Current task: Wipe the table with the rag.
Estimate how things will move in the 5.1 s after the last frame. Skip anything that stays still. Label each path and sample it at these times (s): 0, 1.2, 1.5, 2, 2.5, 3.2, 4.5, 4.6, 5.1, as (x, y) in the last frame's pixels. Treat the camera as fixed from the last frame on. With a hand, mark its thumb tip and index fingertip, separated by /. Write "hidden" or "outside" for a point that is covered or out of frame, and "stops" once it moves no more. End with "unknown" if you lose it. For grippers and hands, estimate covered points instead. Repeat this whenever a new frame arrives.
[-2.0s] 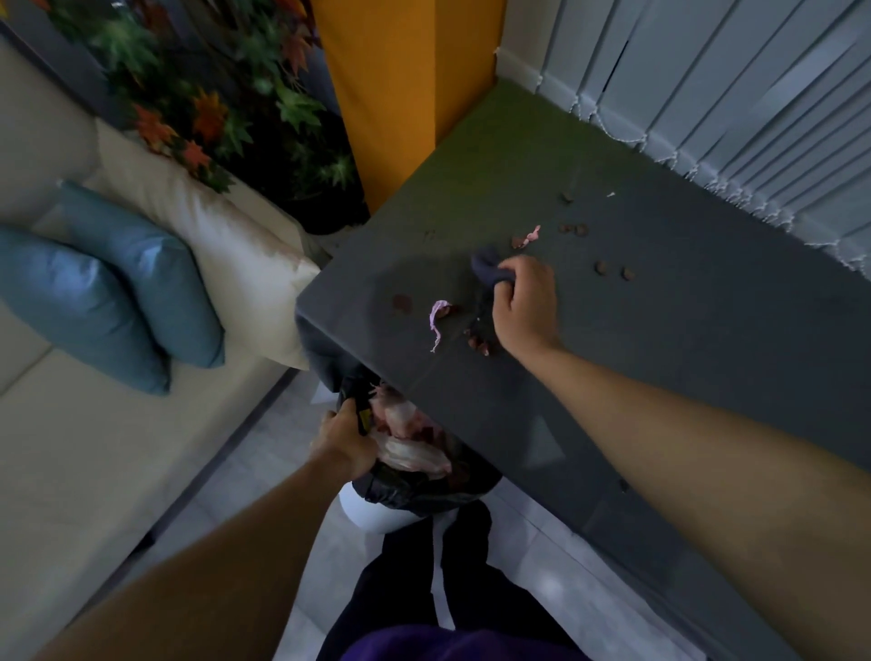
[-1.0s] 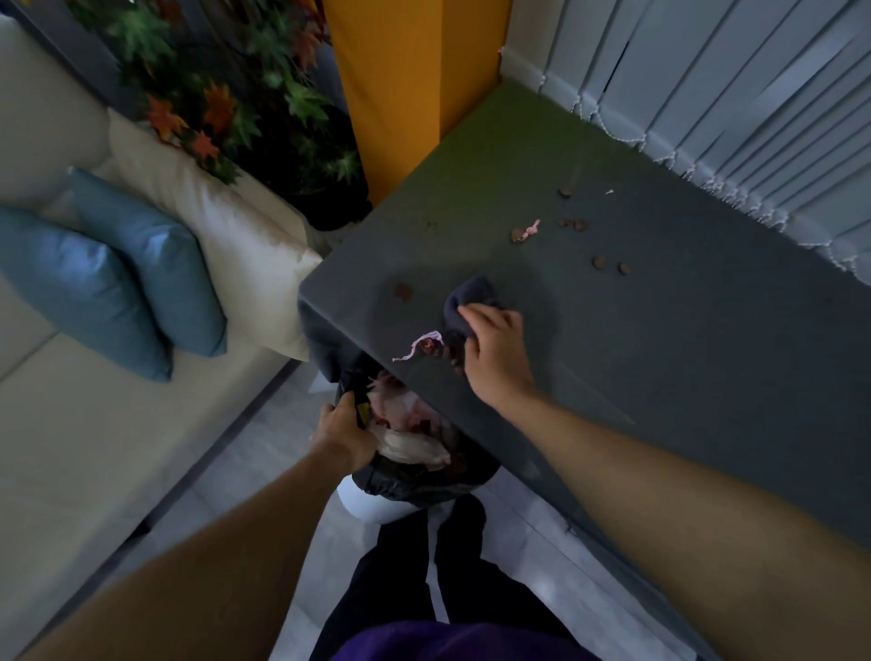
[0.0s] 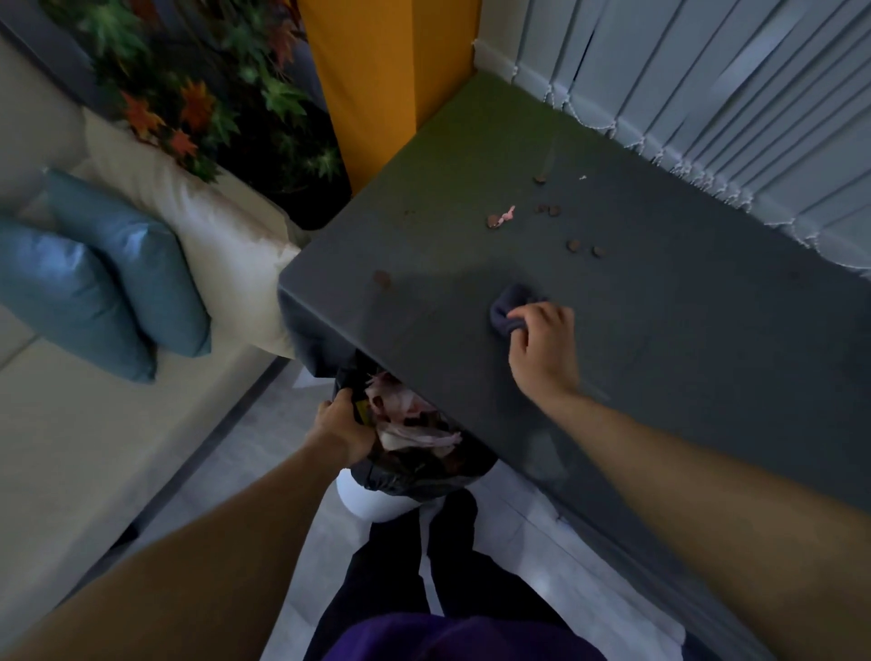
dark blue rag: (512, 309) (509, 308) (462, 353) (509, 304) (556, 277) (474, 356) (477, 293) (456, 302) (450, 267)
trash bin with black liner: (411, 444) (423, 445) (424, 440) (422, 444) (422, 442) (425, 445) (391, 430) (383, 422) (374, 410)
left hand: (367, 432)/(359, 396) (376, 427)/(365, 386) (379, 421)/(369, 383) (383, 414)/(374, 382) (382, 412)/(376, 382) (390, 419)/(380, 382) (344, 431)/(323, 390) (335, 425)/(316, 384) (322, 409)/(309, 371)
right hand: (524, 332)/(514, 323) (516, 341)/(506, 320) (483, 372)/(465, 357) (515, 334)/(506, 307) (561, 303)/(552, 282) (483, 384)/(471, 372) (485, 319)/(476, 290) (463, 331)/(452, 305) (452, 294)/(445, 266)

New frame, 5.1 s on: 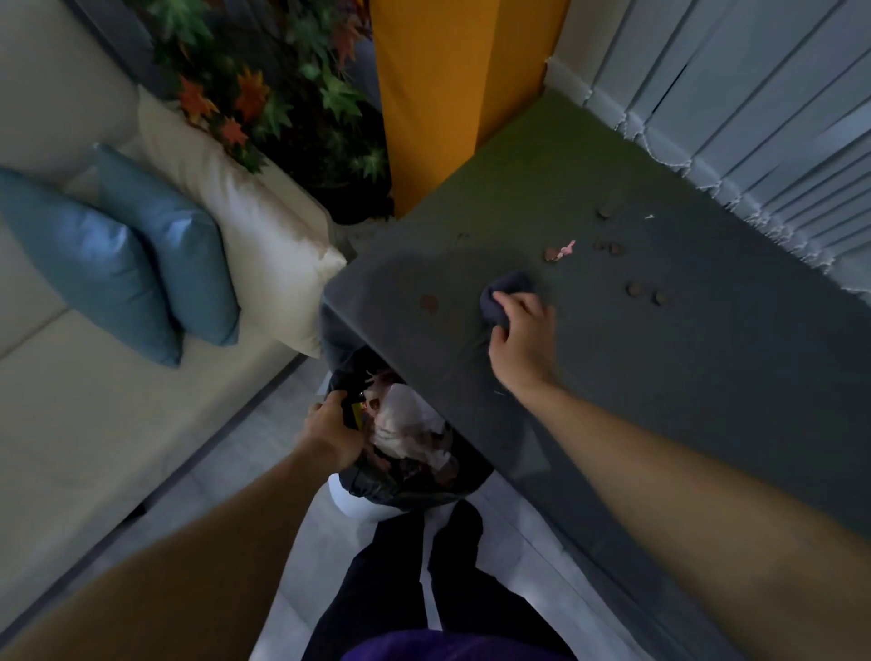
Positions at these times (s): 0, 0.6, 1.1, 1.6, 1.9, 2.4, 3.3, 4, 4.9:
dark blue rag: (504, 300) (538, 333) (515, 384) (481, 414) (510, 404) (571, 407) (661, 291) (607, 296) (647, 214)
trash bin with black liner: (407, 439) (418, 453) (434, 471) (434, 482) (439, 483) (435, 481) (444, 471) (447, 474) (441, 463)
left hand: (356, 435)/(345, 389) (369, 451)/(356, 402) (387, 470)/(370, 422) (391, 484)/(372, 432) (392, 479)/(377, 430) (390, 463)/(380, 416) (405, 443)/(393, 412) (424, 438)/(400, 413) (411, 436)/(401, 406)
right hand: (503, 329)/(497, 298) (548, 348)/(539, 322) (515, 407)/(511, 378) (485, 439)/(477, 406) (519, 425)/(508, 396) (594, 412)/(574, 393) (674, 308)/(660, 294) (623, 309)/(609, 288) (650, 228)/(646, 208)

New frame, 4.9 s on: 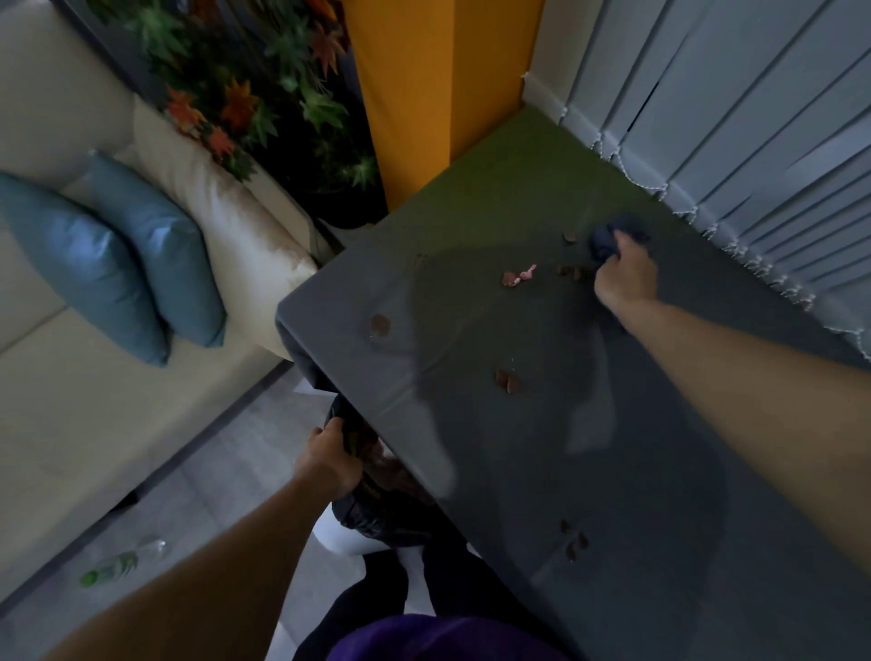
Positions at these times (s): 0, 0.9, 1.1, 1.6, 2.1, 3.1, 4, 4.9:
dark blue rag: (614, 240) (539, 258) (504, 289) (539, 291) (578, 315) (535, 360) (506, 392) (427, 419)
trash bin with black liner: (381, 488) (383, 492) (385, 493) (384, 496) (383, 495) (382, 492) (365, 492) (348, 495)
small pink wrapper scrap: (527, 274) (517, 311) (509, 323) (495, 345) stops
left hand: (351, 459)/(349, 426) (352, 462)/(351, 433) (354, 463)/(352, 435) (353, 467)/(351, 434) (347, 471)/(344, 432) (340, 476)/(337, 432) (313, 479)/(317, 432) (294, 481)/(302, 433)
right hand: (615, 255)/(614, 233) (552, 283)/(533, 264) (527, 307)/(505, 292) (556, 319)/(541, 298) (572, 341)/(569, 320) (527, 386)/(526, 355) (498, 422)/(498, 391) (424, 457)/(422, 424)

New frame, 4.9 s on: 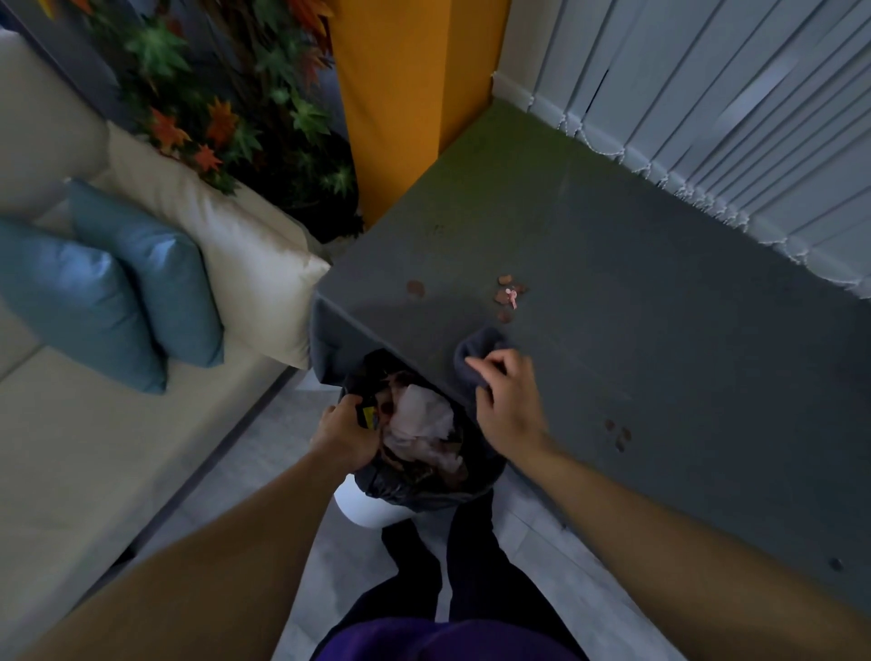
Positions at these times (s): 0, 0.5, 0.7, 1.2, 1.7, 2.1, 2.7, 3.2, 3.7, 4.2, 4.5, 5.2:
dark blue rag: (479, 356) (523, 330) (559, 286) (489, 292) (499, 301) (499, 336) (468, 405) (506, 290) (431, 391) (479, 312) (428, 428) (437, 440)
small pink wrapper scrap: (512, 296) (512, 296) (512, 296) (495, 336) (494, 343) (481, 369) hidden hidden hidden hidden hidden hidden
left hand: (370, 432)/(362, 395) (378, 427)/(368, 392) (379, 425)/(369, 391) (388, 427)/(374, 393) (390, 436)/(373, 399) (384, 437)/(370, 400) stops
right hand: (484, 387)/(474, 363) (536, 341)/(523, 336) (573, 293)/(565, 282) (513, 307)/(493, 296) (518, 319)/(501, 304) (504, 362)/(498, 359) (478, 417)/(469, 424) (516, 308)/(503, 293) (449, 411)/(429, 400) (485, 344)/(476, 336) (444, 417)/(435, 414) (459, 438)/(447, 427)

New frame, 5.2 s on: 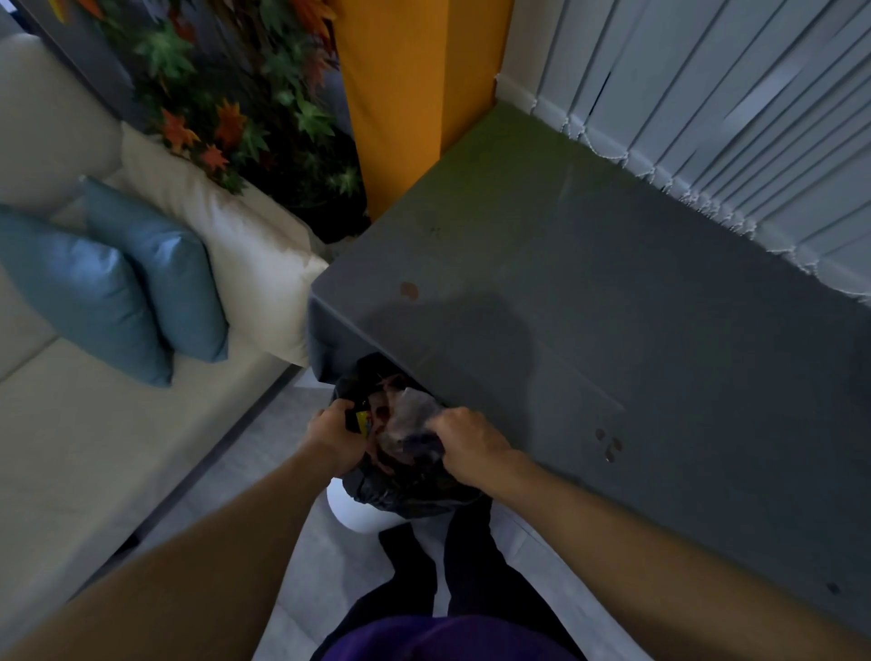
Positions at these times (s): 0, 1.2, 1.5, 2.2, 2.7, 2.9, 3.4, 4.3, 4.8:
dark blue rag: (425, 443) (514, 286) (464, 341) (525, 274) (537, 289) stops
trash bin with black liner: (406, 443) (415, 439) (416, 441) (417, 441) (409, 443) (381, 441) (292, 444) (273, 451) (292, 445)
left hand: (364, 438)/(353, 401) (367, 435)/(358, 398) (372, 435)/(361, 398) (376, 431)/(363, 398) (353, 451)/(340, 415) (312, 469)/(292, 434) (170, 530)/(162, 486) (197, 518)/(174, 493) (245, 495)/(225, 477)
right hand: (445, 442)/(434, 431) (525, 302)/(517, 286) (471, 377)/(456, 358) (526, 294)/(522, 268) (465, 307)/(476, 273) (389, 366)/(384, 348) (317, 436)/(324, 390) (272, 449)/(277, 399) (292, 450)/(295, 408)

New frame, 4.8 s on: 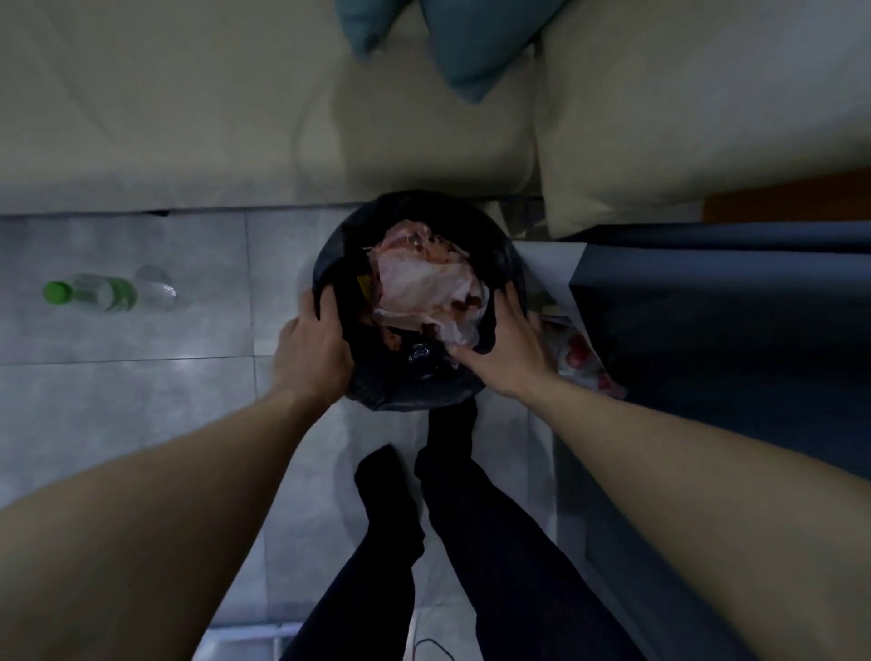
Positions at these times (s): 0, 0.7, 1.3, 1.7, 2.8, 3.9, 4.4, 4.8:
trash bin with black liner: (418, 300) (403, 291) (428, 332) stops
left hand: (336, 342)/(329, 285) (342, 343)/(324, 272) (409, 197)/(388, 99) unknown
right hand: (443, 344)/(489, 280) (428, 324)/(462, 269) (562, 242)/(612, 179) unknown

